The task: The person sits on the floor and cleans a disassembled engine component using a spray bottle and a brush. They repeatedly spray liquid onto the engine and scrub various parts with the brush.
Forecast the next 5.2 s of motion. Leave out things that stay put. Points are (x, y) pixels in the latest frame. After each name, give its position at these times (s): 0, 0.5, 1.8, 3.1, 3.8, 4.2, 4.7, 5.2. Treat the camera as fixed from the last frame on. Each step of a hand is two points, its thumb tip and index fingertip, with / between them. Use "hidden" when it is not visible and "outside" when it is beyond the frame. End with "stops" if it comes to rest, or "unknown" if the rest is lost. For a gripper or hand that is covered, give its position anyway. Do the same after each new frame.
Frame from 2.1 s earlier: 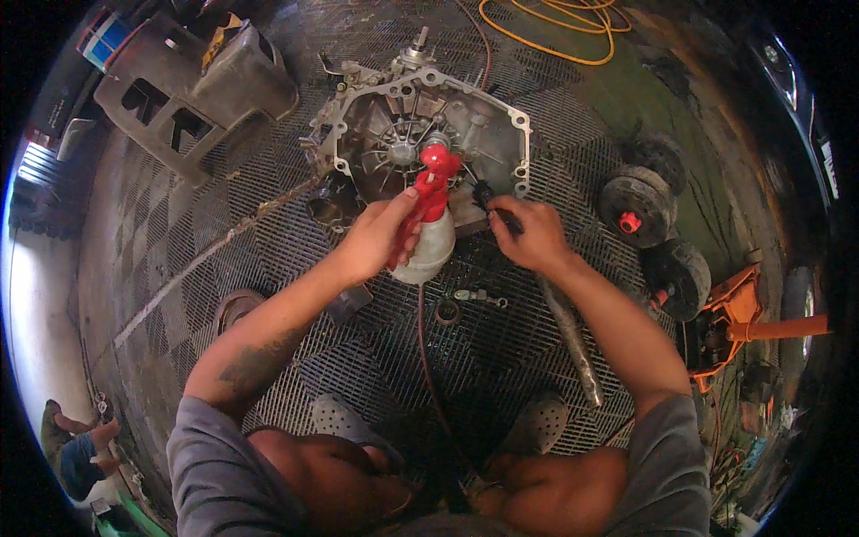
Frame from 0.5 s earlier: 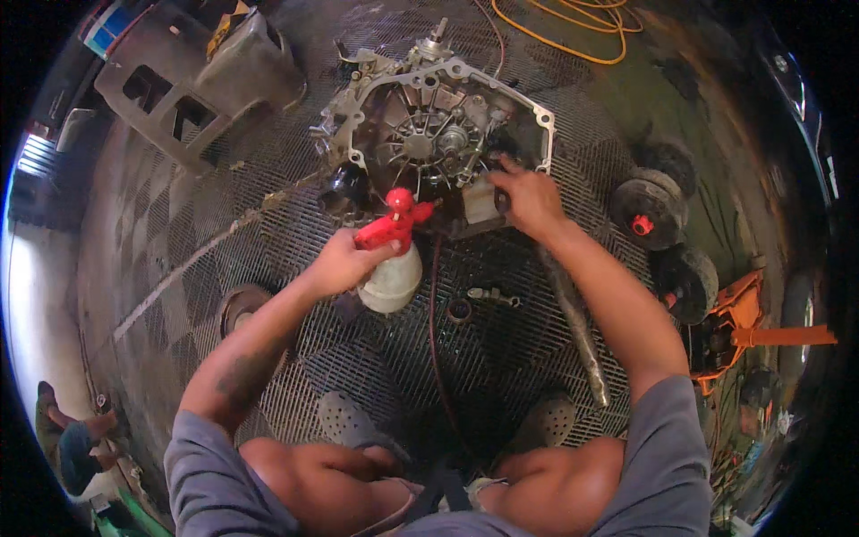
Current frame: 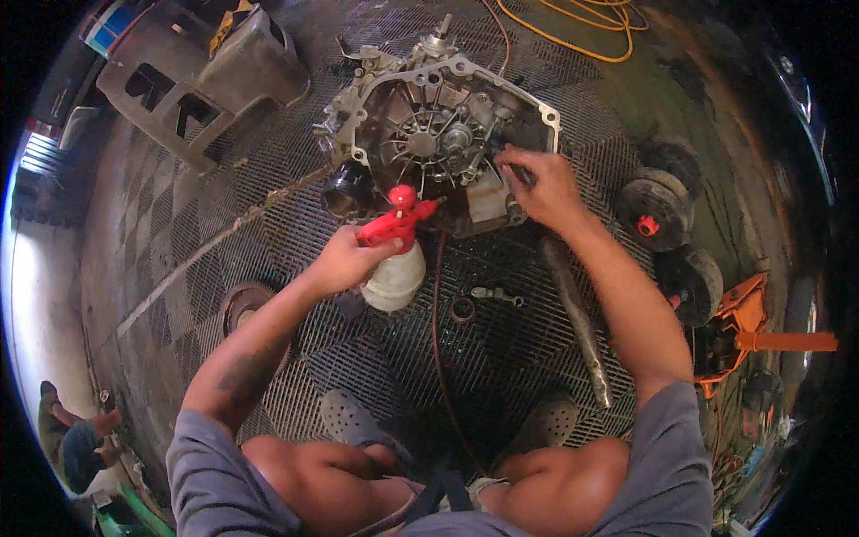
black cleaning brush: (510, 161) (507, 191) (474, 205) (495, 198) (497, 188) (495, 187) (480, 217) (497, 188)
right hand: (510, 181)/(498, 161) (502, 201)/(503, 188) (469, 206)/(469, 197) (499, 207)/(496, 191) (503, 222)/(490, 204) (505, 214)/(489, 203) (502, 241)/(480, 223) (508, 215)/(497, 201)

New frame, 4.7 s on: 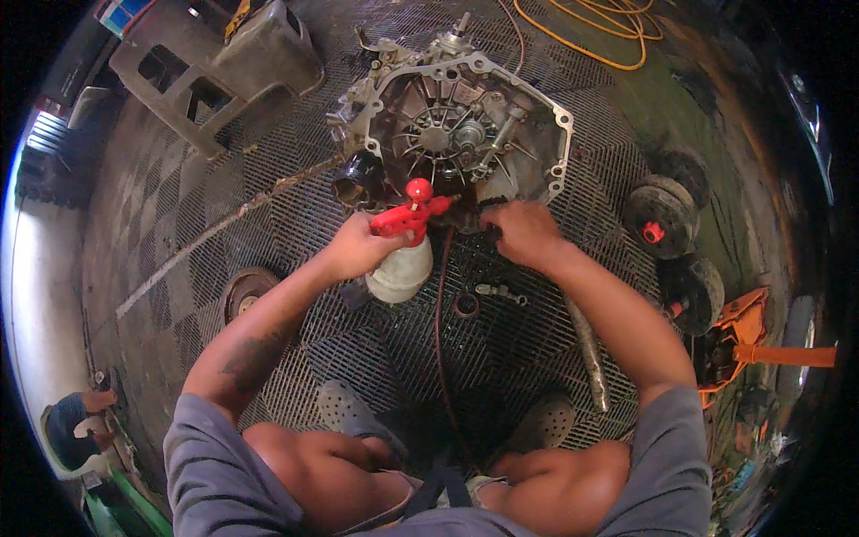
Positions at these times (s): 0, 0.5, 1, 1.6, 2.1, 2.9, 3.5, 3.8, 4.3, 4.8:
white pump spray bottle with red top: (404, 247) (402, 243) (402, 244) (400, 241) (402, 249) (400, 244) (405, 240) (408, 246) (388, 253) (389, 253)
black cleaning brush: (489, 215) (507, 187) (526, 185) (469, 225) (496, 207) (476, 221) (485, 221) (472, 215) (512, 193) (496, 194)
left hand: (411, 238)/(408, 237) (405, 235)/(401, 236) (407, 232)/(402, 236) (404, 225)/(397, 232) (408, 237)/(398, 244) (403, 229)/(399, 228) (412, 225)/(405, 225) (415, 232)/(410, 232) (385, 246)/(373, 258) (388, 247)/(378, 259)
right hand: (509, 239)/(488, 221) (516, 214)/(506, 199) (526, 196)/(524, 180) (484, 255)/(475, 237) (497, 239)/(491, 226) (486, 232)/(478, 217) (483, 230)/(475, 216) (477, 222)/(469, 212) (517, 209)/(506, 194) (506, 221)/(489, 201)

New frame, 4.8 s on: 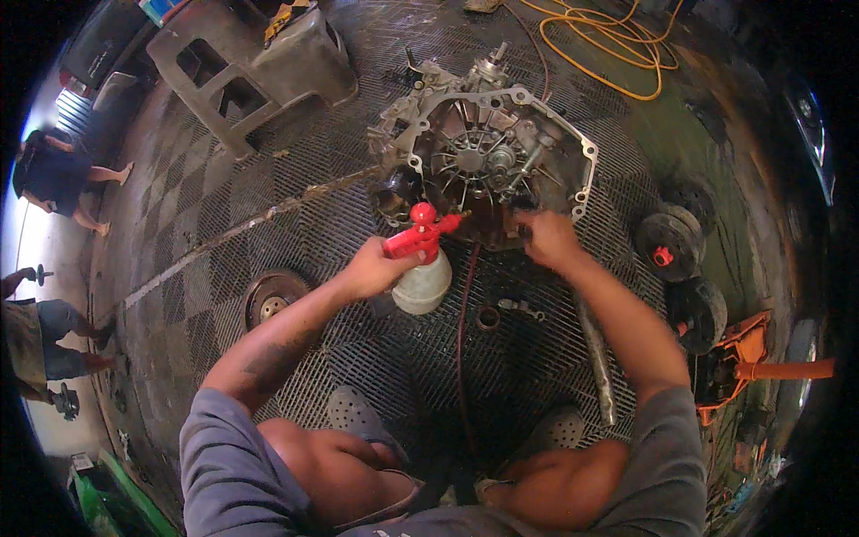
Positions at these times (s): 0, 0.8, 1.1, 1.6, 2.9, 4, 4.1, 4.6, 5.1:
black cleaning brush: (522, 215) (524, 219) (531, 216) (534, 209) (560, 208) (554, 207) (548, 214) (539, 209) (511, 249)
left hand: (424, 257)/(411, 269) (424, 255)/(408, 266) (425, 250)/(411, 262) (428, 255)/(415, 266) (420, 251)/(410, 257) (442, 266)/(436, 290) (437, 267)/(435, 291) (431, 259)/(431, 285) (429, 253)/(417, 288)
right hand: (530, 241)/(514, 222) (533, 231)/(526, 213) (533, 253)/(531, 237) (542, 231)/(534, 212) (569, 228)/(562, 209) (547, 213)/(557, 206) (546, 214)/(554, 207) (528, 224)/(532, 213) (522, 245)/(517, 235)

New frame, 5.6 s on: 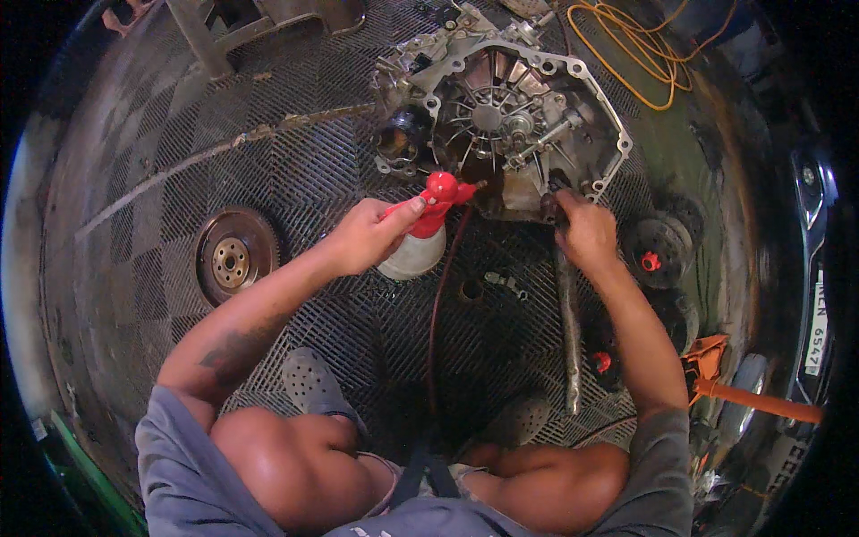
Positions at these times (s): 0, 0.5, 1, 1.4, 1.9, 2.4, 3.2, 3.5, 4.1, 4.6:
white pump spray bottle with red top: (420, 231) (423, 233) (418, 226) (422, 223) (423, 231) (422, 232) (421, 233) (421, 229) (406, 214) (413, 218)
black cleaning brush: (558, 196) (580, 207) (589, 204) (578, 195) (572, 196) (572, 190) (597, 211) (579, 188) stops
left hand: (416, 201)/(397, 246) (424, 205)/(403, 247) (414, 195)/(396, 238) (423, 189)/(404, 232) (439, 200)/(410, 242) (433, 210)/(421, 239) (430, 207)/(416, 239) (434, 198)/(413, 234) (400, 171)/(390, 221) (414, 176)/(402, 221)
right hand: (550, 235)/(544, 212) (571, 212)/(576, 202) (583, 247)/(579, 215) (576, 241)/(572, 203) (573, 238)/(566, 209) (572, 222)/(563, 200) (600, 253)/(595, 223) (585, 235)/(576, 202) (583, 228)/(582, 199) (571, 230)/(565, 199)

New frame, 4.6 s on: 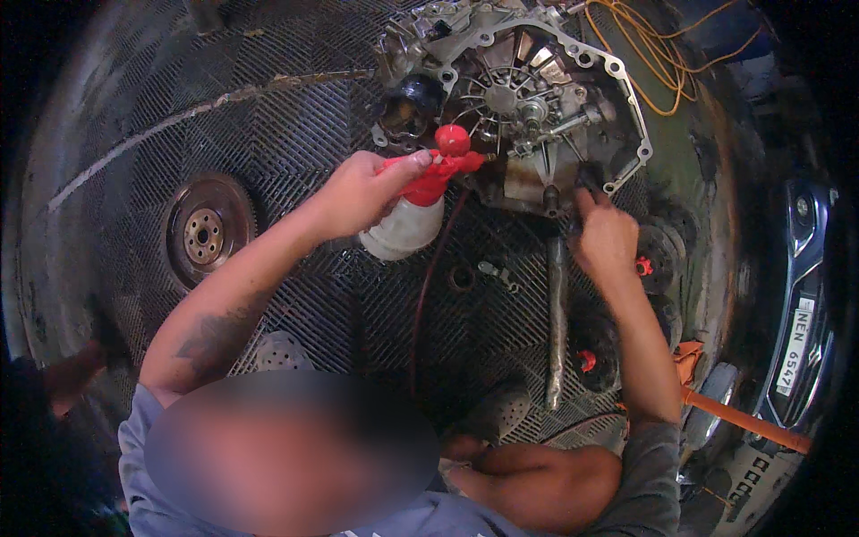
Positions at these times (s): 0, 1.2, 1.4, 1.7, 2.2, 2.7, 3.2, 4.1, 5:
white pump spray bottle with red top: (416, 201) (416, 224) (423, 222) (411, 226) (414, 235) (401, 212) (407, 224) (401, 212) (400, 202)
black cleaning brush: (588, 185) (489, 177) (508, 185) (520, 210) (484, 197) (504, 123) (564, 115) (572, 125) (522, 136)
left hand: (422, 154)/(402, 203) (406, 207)/(393, 239) (419, 202)/(401, 235) (399, 227)/(382, 258) (422, 246)/(399, 259) (398, 197)/(371, 228) (409, 222)/(384, 242) (395, 198)/(368, 227) (395, 177)/(362, 213)
right hand: (575, 229)/(573, 196) (485, 181)/(486, 169) (497, 187)/(499, 170) (515, 221)/(517, 199) (498, 238)/(480, 212) (501, 136)/(495, 117) (555, 112)/(557, 96) (554, 122)/(554, 110) (520, 147)/(515, 134)

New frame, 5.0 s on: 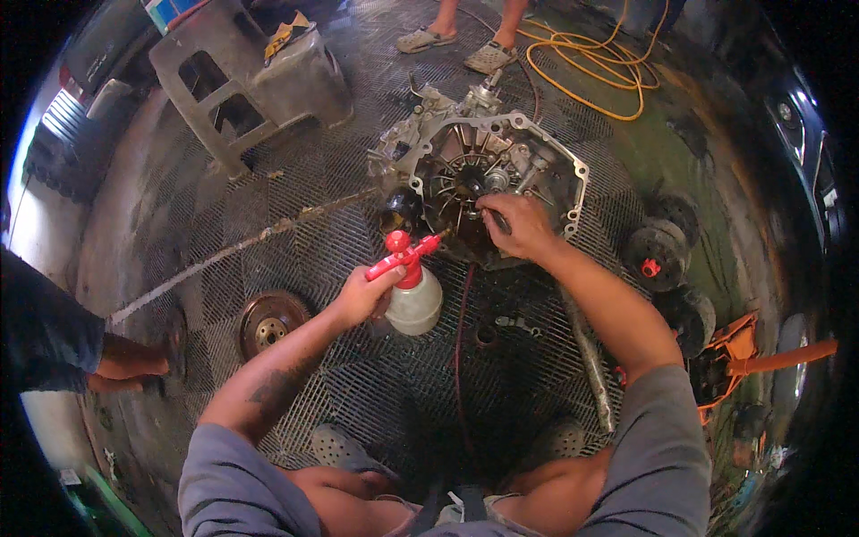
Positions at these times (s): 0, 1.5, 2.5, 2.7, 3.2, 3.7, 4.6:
white pump spray bottle with red top: (409, 285) (414, 287) (410, 288) (407, 287) (414, 307) (413, 301) (409, 289)
black cleaning brush: (487, 205) (497, 184) (459, 196) (486, 169) (483, 189) (496, 233) (485, 245)
left hand: (400, 267)/(385, 298) (408, 268)/(395, 298) (403, 268)/(389, 299) (399, 269)/(386, 301) (412, 310)/(405, 335) (407, 298)/(397, 325) (400, 270)/(392, 294)
right hand: (488, 215)/(482, 207) (493, 182)/(490, 174) (455, 199)/(450, 189) (471, 175)/(468, 168) (467, 194)/(464, 188) (488, 232)/(487, 229) (491, 258)/(482, 239)

